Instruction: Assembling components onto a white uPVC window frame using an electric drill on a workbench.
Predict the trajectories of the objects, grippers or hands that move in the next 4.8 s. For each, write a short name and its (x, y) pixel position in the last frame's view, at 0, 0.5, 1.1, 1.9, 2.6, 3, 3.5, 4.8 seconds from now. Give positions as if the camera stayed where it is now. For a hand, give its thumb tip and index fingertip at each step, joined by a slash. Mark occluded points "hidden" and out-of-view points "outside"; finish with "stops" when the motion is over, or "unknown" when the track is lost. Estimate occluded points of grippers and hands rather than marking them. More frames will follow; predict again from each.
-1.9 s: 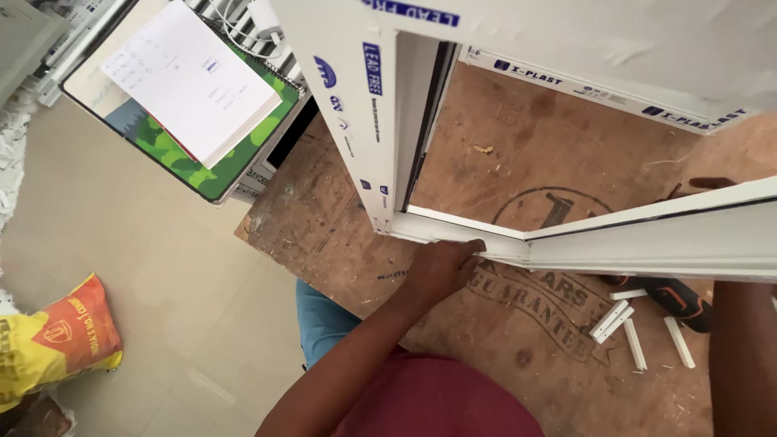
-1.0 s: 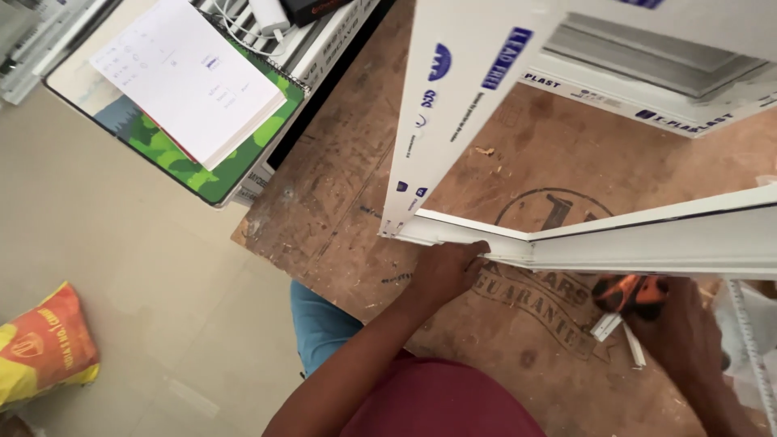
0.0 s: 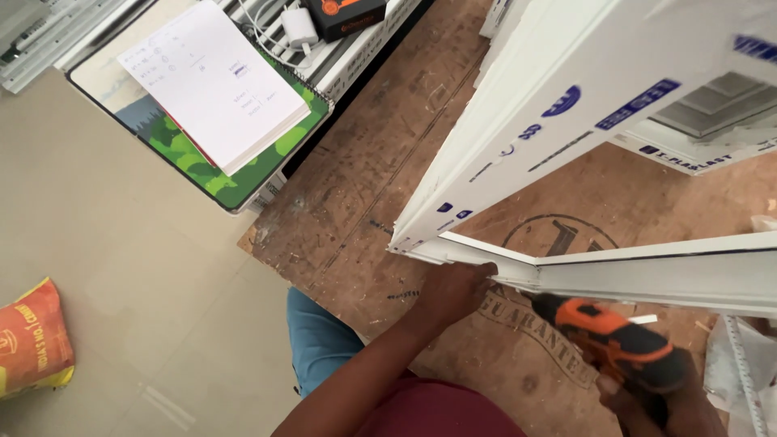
orange and black cordless drill: (613, 337) (603, 308) (592, 304) (591, 296) (590, 291) (592, 292) (590, 291) (588, 287)
right hand: (605, 374)/(628, 344) (592, 343)/(607, 308) (578, 327)/(597, 295) (584, 330)/(602, 298) (589, 332)/(606, 299) (587, 329)/(605, 297) (581, 321)/(605, 296) (579, 314)/(599, 292)

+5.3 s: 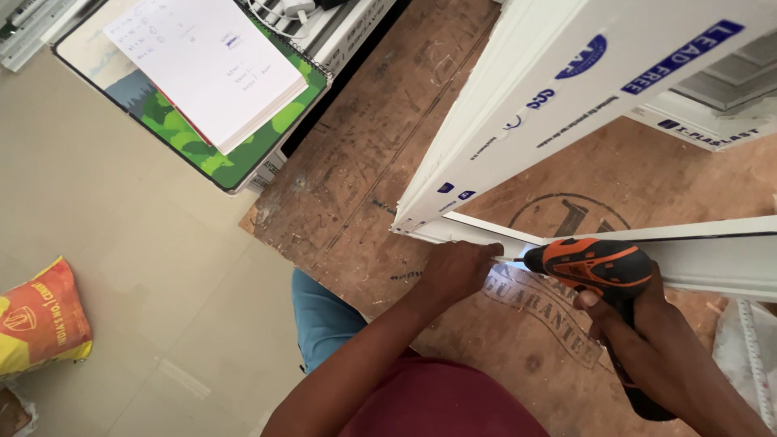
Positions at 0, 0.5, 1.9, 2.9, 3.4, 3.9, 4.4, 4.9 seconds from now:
left hand: (490, 262)/(499, 252) (493, 265)/(500, 252) (496, 266)/(499, 252) (504, 267)/(508, 258) (507, 267)/(508, 258) (508, 267)/(506, 263) (508, 275)/(509, 260) (498, 280)/(507, 262)

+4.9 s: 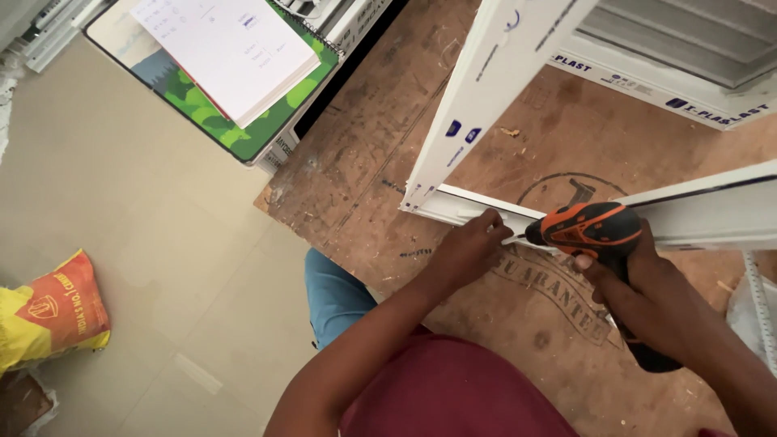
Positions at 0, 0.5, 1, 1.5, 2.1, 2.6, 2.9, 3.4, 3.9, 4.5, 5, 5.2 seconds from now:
left hand: (500, 253)/(509, 235) (500, 256)/(507, 237) (506, 252)/(508, 239) (503, 235)/(508, 227) stops
right hand: (580, 257)/(607, 232) (579, 266)/(607, 232) (569, 266)/(600, 230) (561, 266)/(595, 232) (551, 261)/(599, 229) (556, 254)/(586, 225) (557, 251)/(585, 222) (553, 251)/(567, 226) (556, 252)/(562, 235) (560, 254)/(567, 238) (559, 255)/(573, 231) (555, 257)/(562, 235)

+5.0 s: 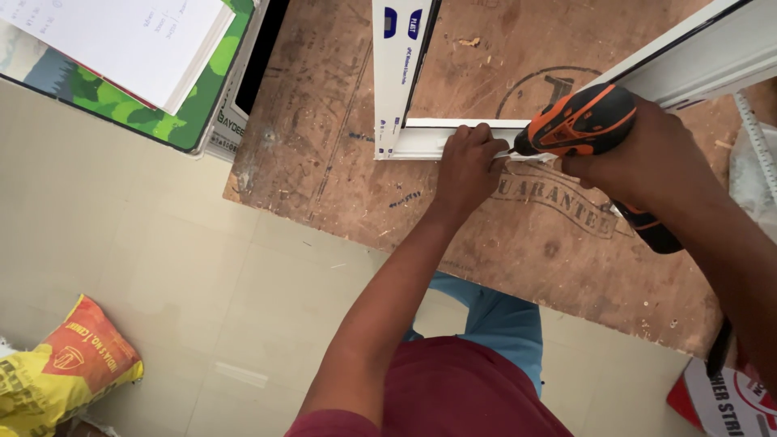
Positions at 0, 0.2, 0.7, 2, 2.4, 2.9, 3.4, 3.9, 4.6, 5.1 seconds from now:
orange and black cordless drill: (583, 125) (583, 127) (587, 127) (581, 129) (583, 127) (577, 128) (584, 132) (629, 217) (637, 181) (593, 137)
left hand: (503, 160)/(505, 149) (499, 161)/(505, 148) (498, 162)/(505, 150) (500, 159)/(505, 150) (501, 158)/(505, 149) (502, 159)/(504, 149) (498, 168)/(497, 150) (508, 165)/(491, 159) stops
right hand: (565, 166)/(574, 136) (561, 170)/(562, 145) (563, 170)/(563, 146) (564, 169)/(564, 147) (564, 170)/(564, 146) (565, 171)/(564, 148) (572, 174)/(577, 140) (609, 245)/(621, 210) (599, 216)/(615, 186) (569, 169)/(579, 155)

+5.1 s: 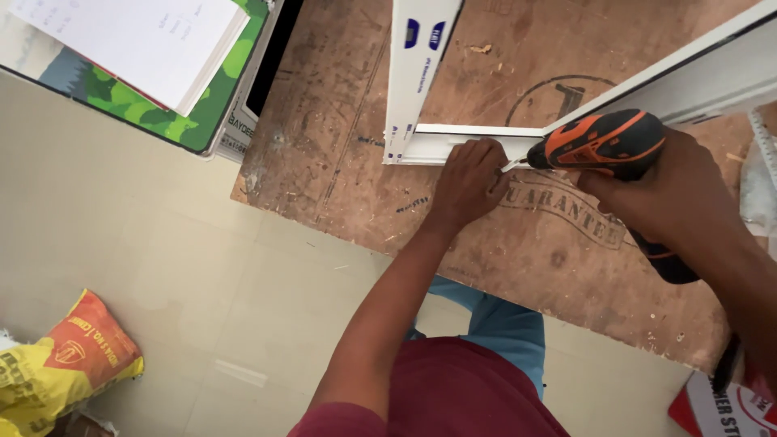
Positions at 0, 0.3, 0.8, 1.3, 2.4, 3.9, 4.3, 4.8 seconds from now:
orange and black cordless drill: (605, 146) (592, 137) (590, 134) (590, 134) (626, 156) (590, 135) stops
right hand: (580, 178)/(590, 164) (568, 172)/(578, 149) (565, 170)/(572, 150) (565, 170)/(564, 150) (596, 195)/(636, 141) (568, 175)/(583, 137) (565, 172)/(580, 137) (569, 171)/(574, 141)

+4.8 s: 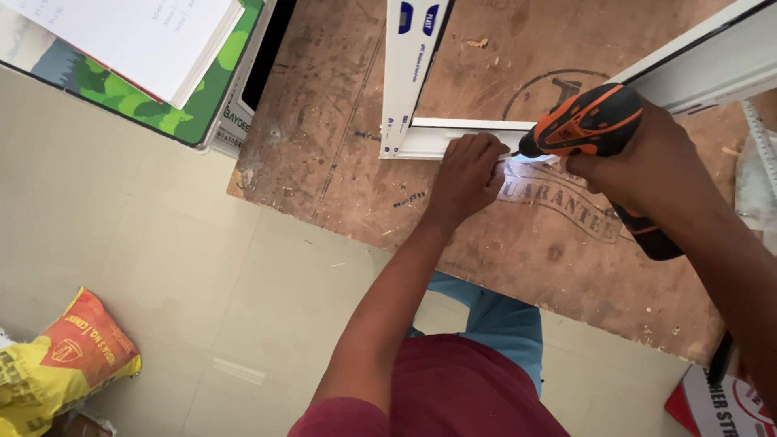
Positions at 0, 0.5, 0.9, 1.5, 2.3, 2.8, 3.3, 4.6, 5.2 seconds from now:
orange and black cordless drill: (589, 124) (586, 122) (578, 133) (616, 232) (574, 267) (579, 265) (590, 258) stops
thin metal hinge arm: (509, 155) (508, 154) (507, 156) (519, 155) (524, 148) (524, 151) (525, 147) (530, 148) (524, 155)
right hand: (570, 164)/(575, 135) (569, 163)/(574, 136) (565, 176)/(584, 133) (612, 262)/(627, 207) (579, 308)/(593, 248) (579, 307)/(606, 244) (588, 297)/(618, 238) stops

